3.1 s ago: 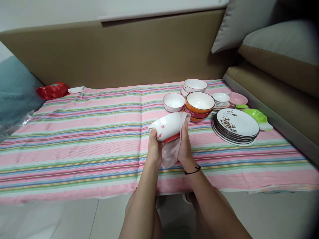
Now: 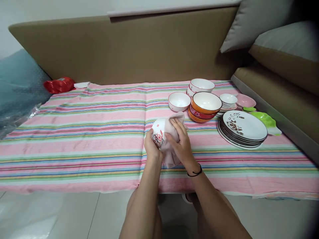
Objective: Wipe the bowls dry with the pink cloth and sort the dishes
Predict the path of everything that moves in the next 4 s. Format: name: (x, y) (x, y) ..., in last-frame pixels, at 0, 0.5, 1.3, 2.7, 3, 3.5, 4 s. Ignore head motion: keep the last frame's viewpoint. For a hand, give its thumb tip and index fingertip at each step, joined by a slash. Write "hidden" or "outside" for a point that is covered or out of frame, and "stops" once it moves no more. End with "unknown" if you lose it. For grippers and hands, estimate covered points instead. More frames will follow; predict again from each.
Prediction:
pink cloth: (172, 143) (170, 143) (170, 148) stops
left hand: (154, 129)/(155, 129) (149, 128)/(149, 134) (147, 128)/(148, 136) (148, 129)/(149, 133) (149, 128)/(149, 138) (147, 128)/(148, 134) (151, 129)/(150, 139)
right hand: (166, 134)/(170, 120) (165, 139)/(166, 123) (165, 139)/(166, 126) (166, 139)/(165, 126) (166, 135)/(169, 123) (165, 140)/(163, 133) (170, 130)/(171, 124)

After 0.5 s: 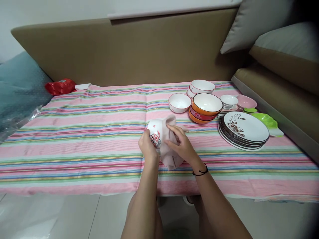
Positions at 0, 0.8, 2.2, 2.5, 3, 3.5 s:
pink cloth: (170, 145) (171, 150) stops
right hand: (166, 141)/(166, 125) (165, 141)/(167, 127) (166, 141)/(166, 128) (167, 137)/(169, 125) (166, 142)/(163, 135) (171, 132)/(172, 126)

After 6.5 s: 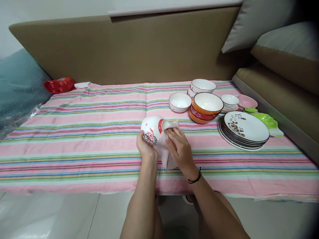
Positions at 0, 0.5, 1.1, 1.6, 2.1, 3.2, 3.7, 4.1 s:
pink cloth: (167, 147) (169, 145) (177, 143) (172, 144) (178, 144) (178, 151) (172, 147) (170, 149)
right hand: (167, 141)/(164, 129) (168, 136)/(171, 119) (188, 128)/(184, 116) (173, 132)/(181, 117) (183, 133)/(181, 118) (186, 128)/(182, 121) (162, 142)/(157, 133) (163, 144)/(158, 135)

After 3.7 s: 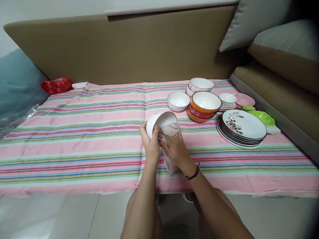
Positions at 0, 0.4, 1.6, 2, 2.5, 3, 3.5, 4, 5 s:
white bowl with red pattern: (161, 126) (160, 127) (162, 128) (162, 127) (162, 128) (163, 133) (164, 145) (165, 146) (167, 148)
pink cloth: (171, 146) (169, 148) (169, 150) (168, 150) (168, 150) (167, 150) (175, 151) (175, 151) (174, 155)
left hand: (154, 126)/(150, 124) (154, 124)/(150, 122) (153, 122)/(152, 123) (153, 123)/(151, 123) (154, 124)/(153, 123) (159, 128)/(159, 127) (162, 138)/(165, 133) (163, 137)/(165, 136) (171, 132)/(170, 136)
right hand: (161, 141)/(156, 132) (162, 143)/(157, 134) (163, 140)/(159, 134) (162, 140)/(159, 134) (161, 141)/(158, 136) (177, 136)/(167, 129) (179, 131)/(181, 125) (177, 133)/(176, 123) (172, 133)/(168, 130)

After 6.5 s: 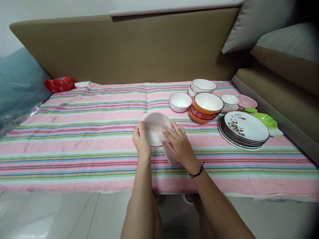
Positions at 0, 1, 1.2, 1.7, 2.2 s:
white bowl with red pattern: (156, 129) (160, 132) (159, 132) (164, 137) (172, 174)
pink cloth: (170, 150) (166, 132) (165, 135) (168, 137) (178, 170)
left hand: (141, 122)/(147, 126) (149, 122)/(154, 127) (150, 121)/(154, 128) (148, 125)/(154, 130) (160, 155)/(162, 155)
right hand: (163, 141)/(161, 135) (156, 155)/(156, 155) (167, 151)/(159, 142) (158, 162)/(151, 148) (170, 204)/(159, 188)

